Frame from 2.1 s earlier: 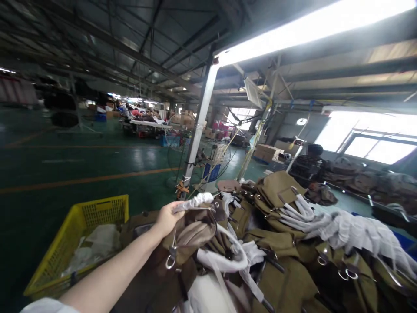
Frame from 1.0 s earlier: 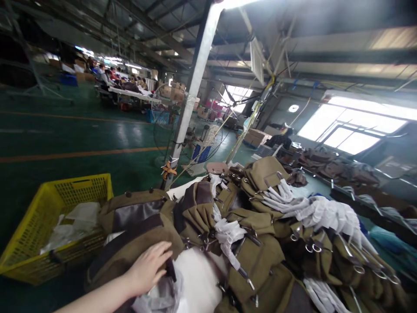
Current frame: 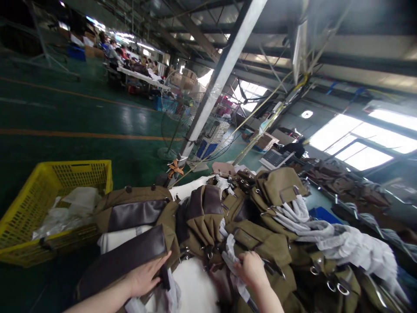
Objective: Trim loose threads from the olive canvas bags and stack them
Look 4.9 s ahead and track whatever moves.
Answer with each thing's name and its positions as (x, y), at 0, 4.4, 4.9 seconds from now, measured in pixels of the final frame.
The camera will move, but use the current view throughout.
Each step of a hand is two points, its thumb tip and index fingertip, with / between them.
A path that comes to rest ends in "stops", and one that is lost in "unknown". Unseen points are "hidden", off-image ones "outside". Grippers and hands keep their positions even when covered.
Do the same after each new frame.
olive canvas bag with white-wrapped handles: (262, 268) (190, 261) (146, 269)
left hand: (155, 281)/(170, 253) (182, 204)/(184, 199) (155, 251)/(158, 220)

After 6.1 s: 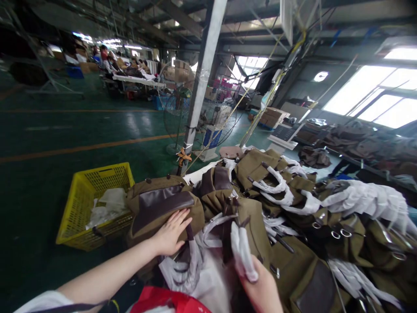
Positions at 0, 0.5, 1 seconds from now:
olive canvas bag with white-wrapped handles: (163, 219) (169, 228) (169, 228)
olive canvas bag with white-wrapped handles: (248, 235) outside outside
left hand: (183, 241)/(194, 218) outside outside

